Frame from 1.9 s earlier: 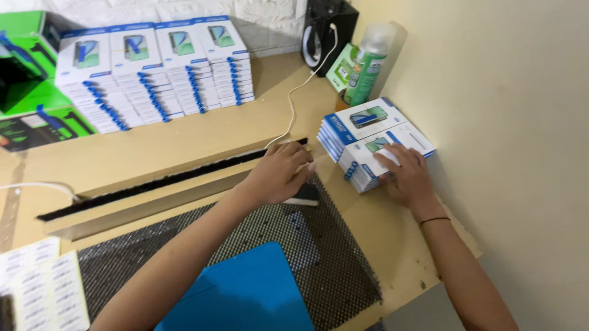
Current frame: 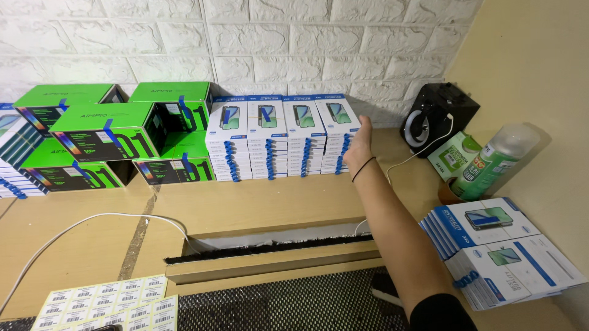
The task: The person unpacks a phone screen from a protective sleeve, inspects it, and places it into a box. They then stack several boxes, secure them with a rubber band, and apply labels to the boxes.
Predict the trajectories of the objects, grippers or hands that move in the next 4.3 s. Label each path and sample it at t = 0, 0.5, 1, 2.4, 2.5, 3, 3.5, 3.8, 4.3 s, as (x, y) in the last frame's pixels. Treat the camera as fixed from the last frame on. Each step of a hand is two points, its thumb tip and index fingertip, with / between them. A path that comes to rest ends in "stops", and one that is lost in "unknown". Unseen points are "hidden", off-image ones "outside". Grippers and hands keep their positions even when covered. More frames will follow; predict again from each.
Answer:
stack of white and blue phone screen boxes: (340, 122) (338, 122) (366, 133) outside outside outside outside outside outside
white and blue phone screen box: hidden hidden (387, 128) outside outside outside outside stops
yellow rubber band: hidden hidden (363, 153) hidden hidden outside outside outside outside
right hand: (359, 106)/(354, 127) (347, 119)/(345, 130) (430, 151)/(408, 131) (353, 329)/(341, 317) (360, 316)/(348, 313) (392, 308)/(398, 290) outside outside outside

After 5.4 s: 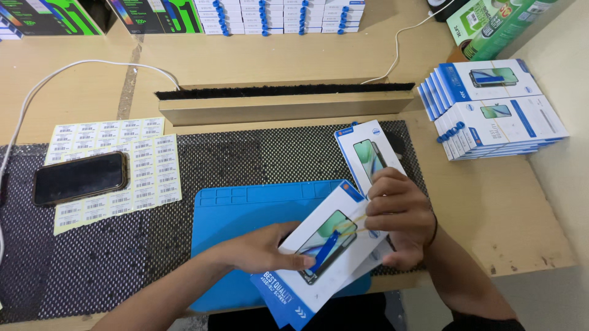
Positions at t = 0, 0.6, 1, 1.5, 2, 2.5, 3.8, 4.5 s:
stack of white and blue phone screen boxes: (322, 257) (309, 175) (299, 187) (297, 184) (303, 182) (307, 185) (310, 186) (175, 175)
white and blue phone screen box: (370, 164) (370, 164) (370, 164) (378, 174) (382, 144) (312, 156) (281, 158) hidden
phone screen box with blue tape strip: (320, 253) (299, 195) (299, 209) (299, 203) (306, 201) (308, 208) (313, 210) (178, 166)
yellow rubber band: (350, 225) (305, 215) (299, 224) (306, 217) (308, 218) (296, 226) hidden (174, 163)
left hand: (313, 265)/(320, 249) (307, 224)/(289, 181) (306, 228)/(267, 166) (300, 223)/(264, 170) (309, 227)/(270, 170) (312, 231)/(261, 159) (298, 253)/(271, 168) (161, 198)/(150, 196)
right hand: (388, 263)/(371, 233) (332, 202)/(317, 170) (310, 224)/(296, 192) (358, 155)/(391, 147) (393, 149)/(416, 119) (359, 169)/(338, 146) (304, 244)/(295, 213) (172, 197)/(195, 195)

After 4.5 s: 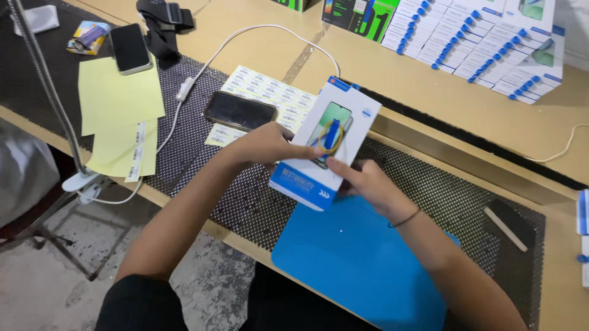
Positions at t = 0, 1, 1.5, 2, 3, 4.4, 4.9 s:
stack of white and blue phone screen boxes: (322, 147) (299, 143) stops
phone screen box with blue tape strip: (326, 141) (399, 205) (410, 248) (406, 249) (405, 255) stops
yellow rubber band: (330, 137) (401, 197) (407, 244) (407, 244) hidden hidden hidden
black smartphone in brownish case: (240, 111) (240, 111) (240, 111) (240, 111) (247, 110) (271, 76) (271, 76)
yellow barcode label sheet: (267, 88) (267, 88) (267, 88) (267, 88) (267, 88) (267, 88) (252, 90)
yellow barcode label sheet with torn edge: (276, 120) (276, 120) (276, 120) (276, 120) (276, 120) (257, 119) (259, 109)
left hand: (326, 160)/(298, 153) (376, 248)/(383, 197) (379, 317)/(390, 262) (373, 306)/(378, 266) (262, 143)/(259, 104) (255, 119)/(221, 103) (244, 91)/(236, 97)
right hand: (324, 164)/(326, 171) (404, 216)/(399, 233) (397, 298)/(417, 267) (389, 322)/(396, 279) (387, 259)/(390, 249) stops

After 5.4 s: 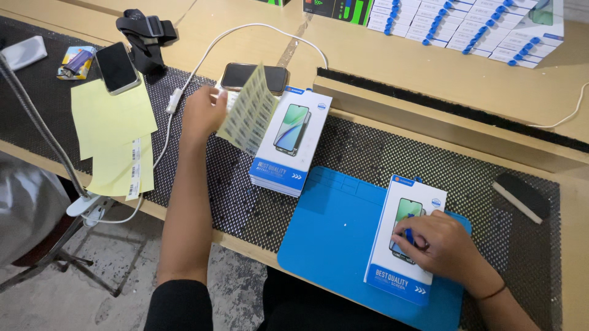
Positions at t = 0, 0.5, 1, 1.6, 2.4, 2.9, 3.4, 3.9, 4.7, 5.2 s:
yellow barcode label sheet: (225, 97) (209, 95) (193, 78) (484, 153) (466, 199) (406, 271) (414, 278) (419, 281) (401, 260) (403, 265)
small white barcode sticker: hidden hidden hidden hidden hidden hidden hidden (429, 213) (438, 204) (454, 131)
left hand: (225, 97)/(220, 100) (205, 101)/(210, 108) (184, 80)/(185, 89) (370, 138)/(367, 133) (382, 163)/(384, 167) (411, 222)/(421, 212) (409, 225)/(421, 222) (418, 229)/(429, 223) (390, 189)/(387, 203) (393, 194)/(389, 208)
right hand: (396, 247)/(396, 239) (398, 250)/(398, 245) (397, 245)/(397, 236) (531, 231)/(485, 180) (538, 189)/(524, 178) (426, 227)/(428, 199) (422, 219)/(425, 211) (427, 219)/(427, 217) (441, 212)/(445, 210) (456, 127)/(462, 119)

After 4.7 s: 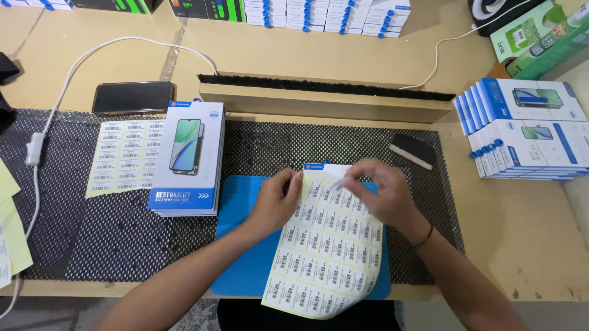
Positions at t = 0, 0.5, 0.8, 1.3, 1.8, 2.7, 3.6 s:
yellow barcode label sheet: (324, 246) (328, 250) (326, 252) (323, 250) (322, 246) (321, 250) (347, 243)
small white barcode sticker: (341, 183) (343, 109) (341, 107) stops
small white barcode sticker: hidden hidden hidden hidden (315, 193) (303, 213) (351, 108)
right hand: (346, 190)/(349, 187) (344, 106)/(347, 97) (342, 102)/(350, 97) (351, 113)/(359, 113) (325, 189)/(318, 181) (306, 222)/(309, 226) (353, 102)/(356, 93)

